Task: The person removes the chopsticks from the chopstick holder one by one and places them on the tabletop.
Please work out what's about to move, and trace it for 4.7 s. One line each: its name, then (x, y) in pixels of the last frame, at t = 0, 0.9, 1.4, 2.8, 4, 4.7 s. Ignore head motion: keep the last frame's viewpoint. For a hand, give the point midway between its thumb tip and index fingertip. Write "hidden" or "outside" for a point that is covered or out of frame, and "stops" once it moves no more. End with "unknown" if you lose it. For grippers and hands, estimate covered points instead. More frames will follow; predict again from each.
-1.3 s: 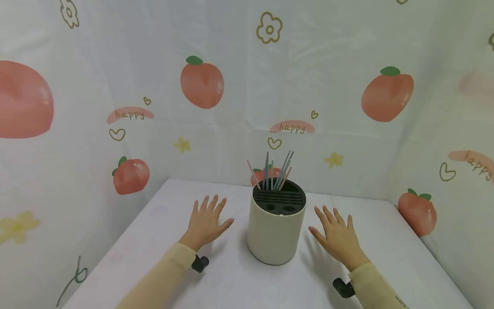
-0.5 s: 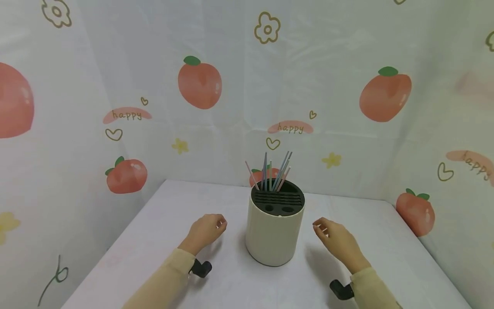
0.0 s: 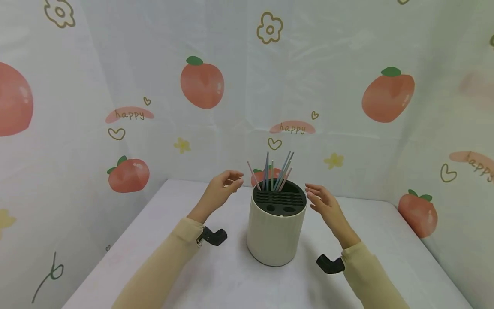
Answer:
pink chopstick: (254, 175) (254, 176) (255, 176) (214, 227) (217, 249) (218, 249)
left hand: (241, 180) (252, 176) (252, 175) (217, 191) (222, 224) (239, 173)
right hand: (306, 191) (296, 193) stops

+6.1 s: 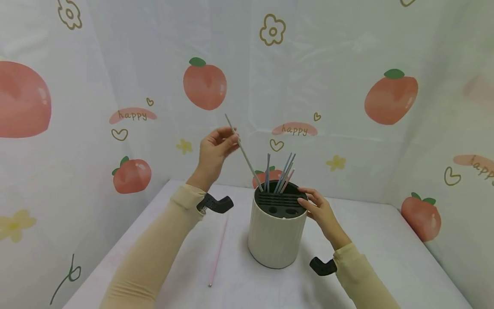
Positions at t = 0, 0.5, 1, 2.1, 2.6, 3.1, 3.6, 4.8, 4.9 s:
green chopstick: (244, 153) (209, 195) (209, 240) (212, 246) stops
purple chopstick: (268, 173) (268, 173) (268, 173) (268, 173) (268, 173) (268, 173) (270, 172) (204, 207) (202, 221)
left hand: (233, 134) (209, 162) (214, 215) (216, 223) (233, 179) (264, 171) (267, 173) (205, 183) (205, 196)

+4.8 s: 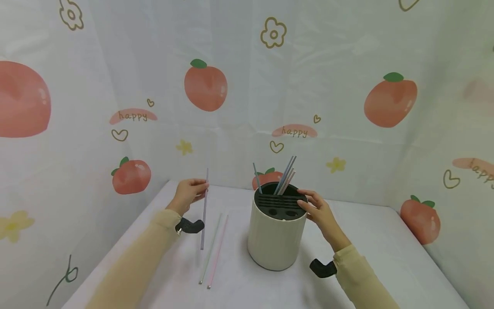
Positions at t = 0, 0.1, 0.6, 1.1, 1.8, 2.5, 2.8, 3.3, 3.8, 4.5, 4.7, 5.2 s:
purple chopstick: (205, 209) (203, 222) (202, 245) (205, 248) (207, 251) stops
blue chopstick: (257, 178) (257, 178) (257, 178) (257, 178) (257, 178) (257, 178) (263, 179) (263, 175) (224, 151) (196, 233) (196, 239) (198, 246)
left hand: (204, 184) (204, 197) (206, 223) (208, 227) (212, 213) (253, 173) (257, 180) (254, 172) (206, 127) (199, 209) (199, 217) (201, 226)

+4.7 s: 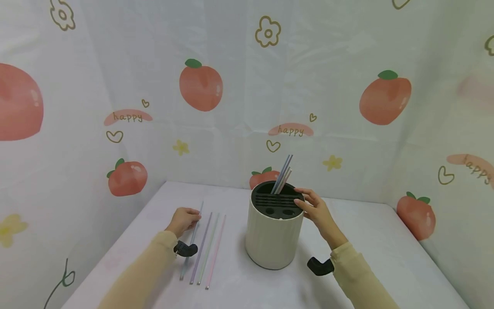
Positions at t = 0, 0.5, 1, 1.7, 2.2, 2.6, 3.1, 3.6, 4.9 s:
blue chopstick: (192, 240) (194, 246) (195, 247) (194, 257) stops
green chopstick: (283, 179) (283, 179) (283, 179) (283, 179) (283, 179) (284, 179) (275, 172) (219, 148) (186, 248)
left hand: (196, 217) (199, 226) (199, 228) (215, 186) (271, 169) (282, 180) (274, 167) (206, 122) (192, 226)

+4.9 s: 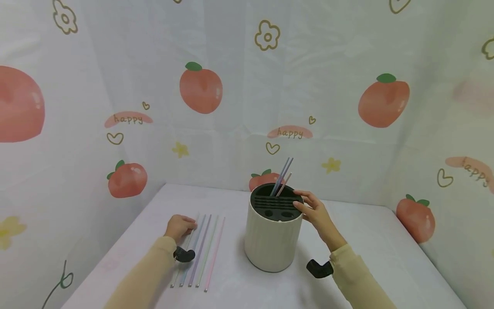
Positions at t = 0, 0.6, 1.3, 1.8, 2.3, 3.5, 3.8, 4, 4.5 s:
pink chopstick: (284, 185) (284, 185) (284, 185) (284, 185) (284, 184) (184, 213) (180, 241) (179, 246) (179, 249)
left hand: (191, 227) (193, 229) (228, 180) (282, 181) (283, 187) (184, 185) (185, 214) (184, 223) (186, 229)

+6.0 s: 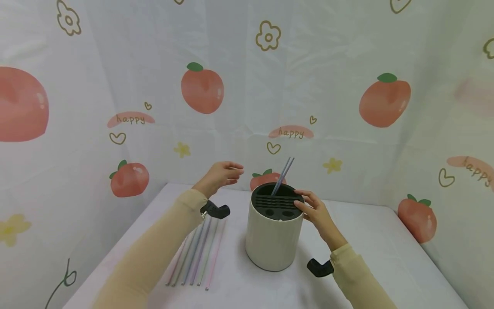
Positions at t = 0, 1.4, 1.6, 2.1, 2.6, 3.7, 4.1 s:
blue chopstick: (281, 176) (269, 166) (254, 153) (189, 172) (174, 229) (175, 248) (176, 249)
left hand: (240, 171) (268, 154) (245, 132) (180, 145) (181, 204) (182, 229) (183, 229)

